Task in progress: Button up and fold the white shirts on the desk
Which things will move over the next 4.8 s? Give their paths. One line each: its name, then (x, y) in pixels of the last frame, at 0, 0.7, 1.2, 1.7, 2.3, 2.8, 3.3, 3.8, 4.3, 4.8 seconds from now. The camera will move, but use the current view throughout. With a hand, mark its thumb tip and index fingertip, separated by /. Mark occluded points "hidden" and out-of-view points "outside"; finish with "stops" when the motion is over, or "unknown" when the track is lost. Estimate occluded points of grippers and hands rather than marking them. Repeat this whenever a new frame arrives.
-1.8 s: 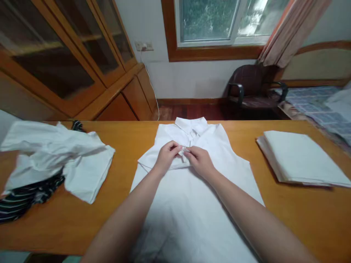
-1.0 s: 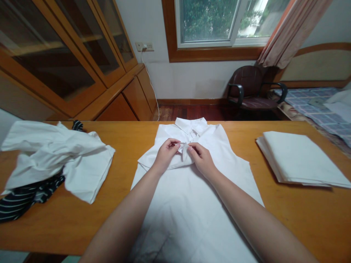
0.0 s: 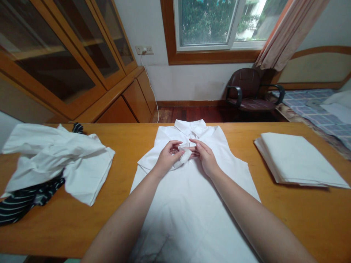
left hand: (185, 152)/(181, 143) (167, 150)/(172, 149) (180, 156)/(184, 159) (178, 156)/(184, 160) (185, 159)/(186, 159) stops
right hand: (197, 143)/(190, 141) (203, 142)/(196, 149) (191, 149)/(192, 158) (197, 152)/(205, 162) (197, 158)/(197, 158) (189, 160)/(189, 160) (189, 158)/(189, 160) (190, 158)/(190, 160) (190, 158)/(190, 160) (191, 157)/(192, 162)

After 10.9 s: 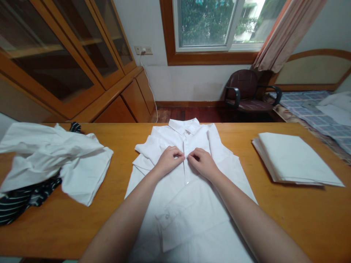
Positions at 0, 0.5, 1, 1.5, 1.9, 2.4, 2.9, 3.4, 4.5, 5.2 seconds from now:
white long-sleeved collared shirt: (186, 184) (186, 184) (187, 184) (187, 183) (187, 184) (187, 184) (187, 184) (187, 184) (173, 189) (172, 193)
left hand: (184, 157)/(184, 159) (184, 157)/(184, 159) (185, 157)/(185, 160) (183, 157)/(185, 156) (183, 159)/(186, 158) (183, 158)/(184, 159) (181, 155)/(182, 156) (179, 154)/(182, 152) (160, 170)/(162, 169) (164, 175)/(164, 177)
right hand: (190, 157)/(189, 160) (192, 156)/(189, 153) (191, 158)/(184, 155) (195, 156)/(192, 155) (194, 155)/(191, 154) (193, 156)/(190, 155) (187, 158)/(187, 156) (186, 159)/(185, 156) (189, 165)/(186, 162) (181, 172)/(184, 175)

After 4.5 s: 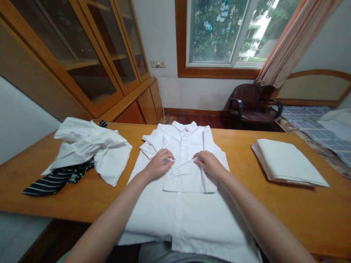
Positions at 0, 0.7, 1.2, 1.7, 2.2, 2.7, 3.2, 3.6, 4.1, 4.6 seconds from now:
left hand: (173, 161)/(174, 161) (176, 165)/(176, 168) (184, 158)/(182, 159) stops
right hand: (195, 161)/(194, 158) (190, 164)/(192, 167) (182, 164)/(186, 166) (183, 165)/(184, 168) stops

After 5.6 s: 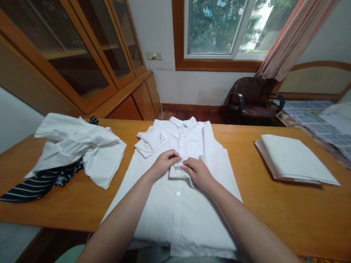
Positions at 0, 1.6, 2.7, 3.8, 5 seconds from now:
left hand: (181, 159)/(180, 160) (177, 152)/(175, 153) (168, 147)/(170, 149) (174, 152)/(175, 154) (179, 168)/(179, 169)
right hand: (181, 166)/(182, 170) (183, 165)/(183, 167) (249, 139)/(251, 137) (181, 169)/(180, 167) (182, 168)/(182, 168)

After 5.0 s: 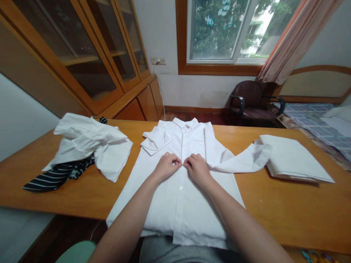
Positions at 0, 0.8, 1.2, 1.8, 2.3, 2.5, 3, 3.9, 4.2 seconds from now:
right hand: (184, 165)/(185, 165) (184, 164)/(185, 165) (185, 164)/(185, 165) (185, 163)/(185, 165) (187, 163)/(187, 166) (186, 163)/(186, 166) (186, 164)/(186, 167) (188, 164)/(182, 156) (188, 163)/(181, 158)

